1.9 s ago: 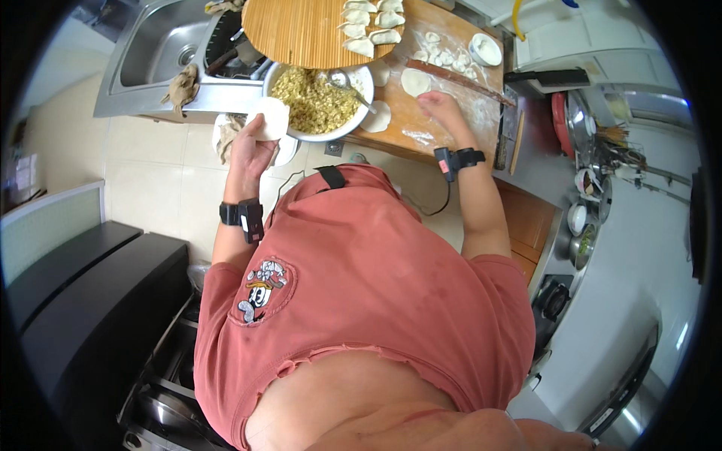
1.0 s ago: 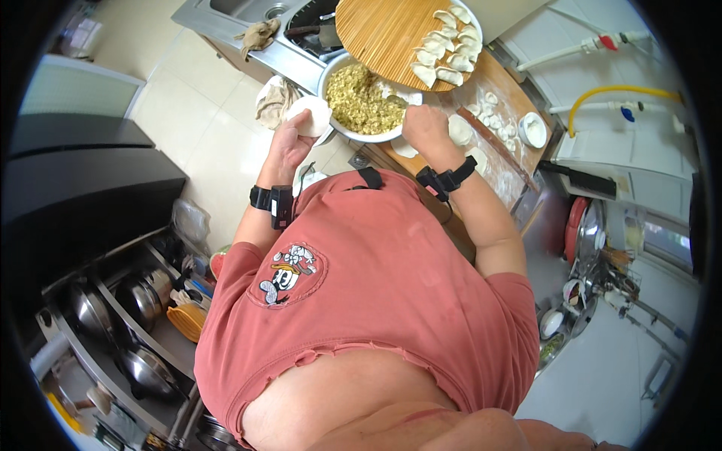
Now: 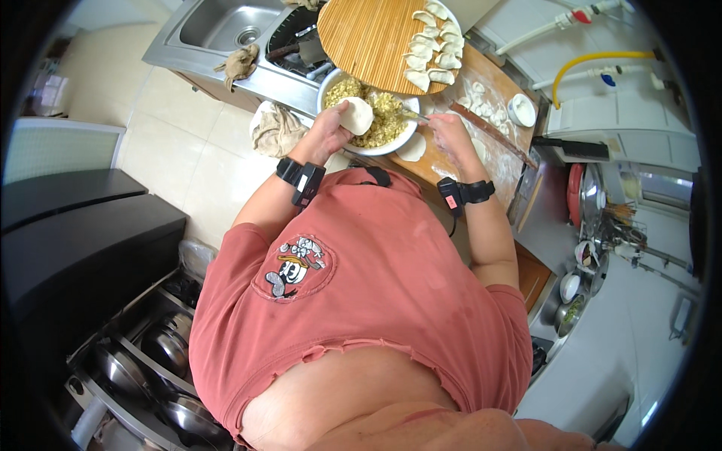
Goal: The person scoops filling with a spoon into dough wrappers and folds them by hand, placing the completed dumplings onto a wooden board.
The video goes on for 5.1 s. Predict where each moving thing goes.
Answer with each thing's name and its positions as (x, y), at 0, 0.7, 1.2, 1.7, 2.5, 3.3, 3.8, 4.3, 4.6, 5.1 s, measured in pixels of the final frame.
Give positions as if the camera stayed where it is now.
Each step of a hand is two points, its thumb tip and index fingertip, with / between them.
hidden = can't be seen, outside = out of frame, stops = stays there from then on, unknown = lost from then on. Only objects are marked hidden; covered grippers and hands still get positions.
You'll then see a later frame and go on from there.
round dough wrapper (dumpling): (355, 115) (367, 109) (365, 112) (360, 103) (373, 111) (382, 116) (384, 120) (382, 112) (384, 96) (391, 99)
metal spoon: (404, 112) (400, 102) (380, 107) (406, 111) hidden hidden hidden hidden hidden hidden
left hand: (345, 101)/(357, 103) (353, 91)/(371, 90) (353, 95)/(371, 96) (349, 88)/(367, 86) (364, 93)/(382, 92) (384, 103)/(394, 99) (394, 130)/(396, 97) (393, 119)/(397, 103) (384, 100)/(391, 87) (390, 105)/(397, 92)
right hand: (431, 123)/(421, 123) (426, 121)/(420, 113) (419, 136)/(407, 119) (430, 129)/(425, 120) (385, 109)/(385, 104) (392, 114)/(396, 108) (391, 123)/(393, 111) (395, 111)/(398, 104) (392, 116)/(418, 75) (391, 102)/(394, 82)

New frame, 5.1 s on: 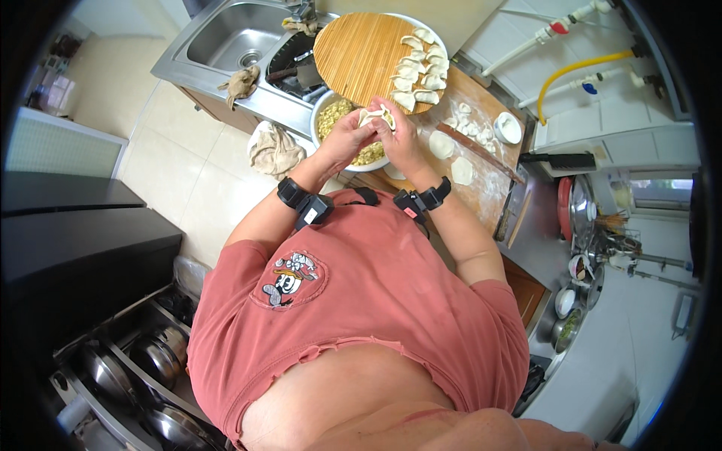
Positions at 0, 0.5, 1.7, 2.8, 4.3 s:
round dough wrapper (dumpling): (377, 116) (372, 124) (373, 125) (362, 119) (372, 95)
left hand: (376, 122)/(383, 110) (380, 129)/(389, 120) (375, 117)/(375, 110) (330, 93)/(375, 106) (314, 105)/(322, 110)
right hand: (376, 118)/(380, 100) (381, 116)/(376, 113) (379, 120)/(376, 115) (373, 116)/(373, 105) (461, 171)/(469, 171)

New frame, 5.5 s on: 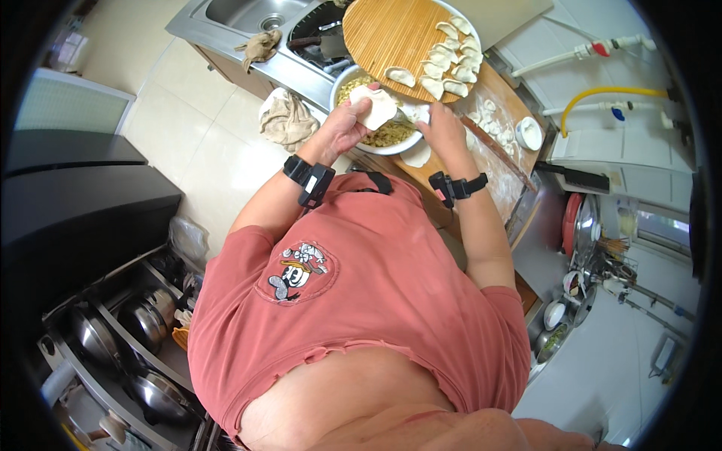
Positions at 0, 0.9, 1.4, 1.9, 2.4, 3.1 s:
metal spoon: (404, 120) (395, 114) (403, 114) (391, 103) (412, 106) (404, 118)
round dough wrapper: (375, 107) (338, 103) (354, 104) (373, 105) (351, 102) (335, 105)
left hand: (370, 96)/(379, 90) (329, 86)/(338, 87) (341, 85)/(355, 86) (361, 85)/(379, 88) (345, 89)/(357, 91) (326, 90)/(344, 90)
right hand: (420, 120)/(430, 108) (412, 123)/(408, 125) (430, 125)/(426, 124) (421, 131)/(410, 110) (435, 129)/(430, 113) (421, 125)/(418, 121)

